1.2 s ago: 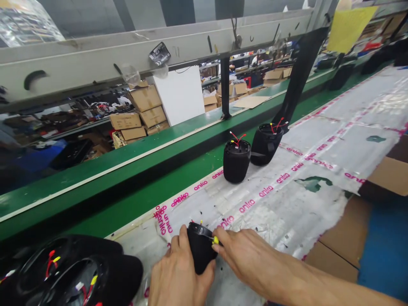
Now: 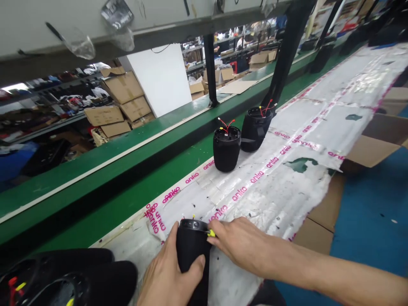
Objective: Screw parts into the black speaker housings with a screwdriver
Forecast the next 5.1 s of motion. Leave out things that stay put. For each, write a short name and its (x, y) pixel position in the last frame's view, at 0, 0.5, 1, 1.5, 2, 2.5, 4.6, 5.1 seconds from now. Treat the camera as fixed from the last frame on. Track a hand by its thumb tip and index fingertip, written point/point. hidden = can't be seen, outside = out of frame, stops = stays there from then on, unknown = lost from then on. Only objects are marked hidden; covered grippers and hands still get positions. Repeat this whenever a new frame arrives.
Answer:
yellow and black utility knife: (211, 233) (216, 224) (216, 233) (220, 235) (225, 237) (222, 232) hidden (224, 143)
black speaker housing with wires: (193, 253) (192, 240) (200, 246) (202, 247) (205, 249) (204, 247) hidden hidden
left hand: (192, 252)/(176, 223) (191, 254)/(174, 218) (201, 259)/(180, 225) (203, 260)/(182, 226) (204, 261)/(186, 223) (206, 259)/(185, 222) unknown
right hand: (213, 236)/(216, 235) (219, 239)/(212, 230) (221, 245)/(220, 243) (227, 244)/(225, 243) (233, 243)/(229, 241) (225, 240)/(227, 238) unknown

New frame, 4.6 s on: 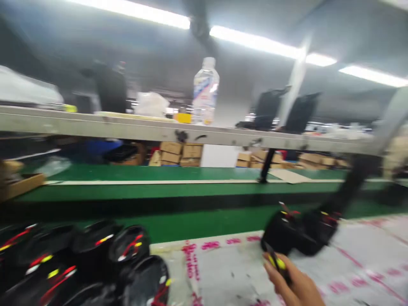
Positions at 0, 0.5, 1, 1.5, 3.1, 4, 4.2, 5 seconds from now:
yellow and black utility knife: hidden (301, 225) outside outside outside (282, 293) (277, 296) outside
black speaker housing with wires: (280, 234) (282, 236) outside (216, 305) outside outside outside outside

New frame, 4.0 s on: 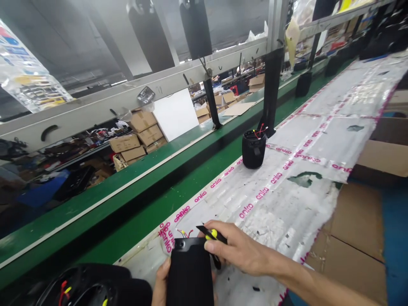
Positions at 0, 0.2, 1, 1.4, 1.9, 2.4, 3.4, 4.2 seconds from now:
yellow and black utility knife: (214, 236) (215, 238) (218, 244) (224, 255) (226, 258) (225, 259) (221, 256) hidden
black speaker housing with wires: (190, 274) (200, 276) (204, 266) (212, 270) (214, 269) (216, 269) (214, 264) (211, 262)
right hand: (207, 246)/(206, 239) (206, 243)/(215, 245) (222, 253)/(215, 243) (227, 262)/(230, 260) (229, 263)/(232, 265) (232, 266)/(228, 266) (221, 264)/(225, 264) unknown

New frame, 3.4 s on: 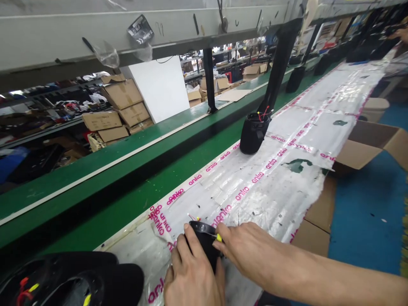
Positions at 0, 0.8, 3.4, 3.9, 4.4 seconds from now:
yellow and black utility knife: (219, 237) hidden (119, 229) (248, 125) (248, 210)
black speaker housing with wires: (205, 244) (203, 243) (102, 238) (109, 244) (109, 244)
black speaker housing with wires: (254, 133) (254, 133) (254, 133) (246, 136) (215, 241)

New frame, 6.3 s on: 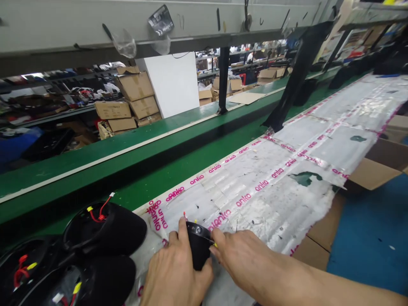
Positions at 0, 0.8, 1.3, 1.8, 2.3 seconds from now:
yellow and black utility knife: (214, 245) (224, 238) (229, 235) (221, 230) (216, 232)
black speaker housing with wires: (199, 245) (203, 251) (200, 262) (202, 250) (200, 250)
left hand: (199, 256)/(182, 218) (198, 254)/(181, 219) (191, 276)/(173, 233) (195, 262)/(182, 222) (195, 259)/(181, 223)
right hand: (224, 252)/(218, 257) (220, 242)/(216, 237) (233, 248)/(223, 231) (225, 243)/(222, 239) (221, 243)/(221, 243)

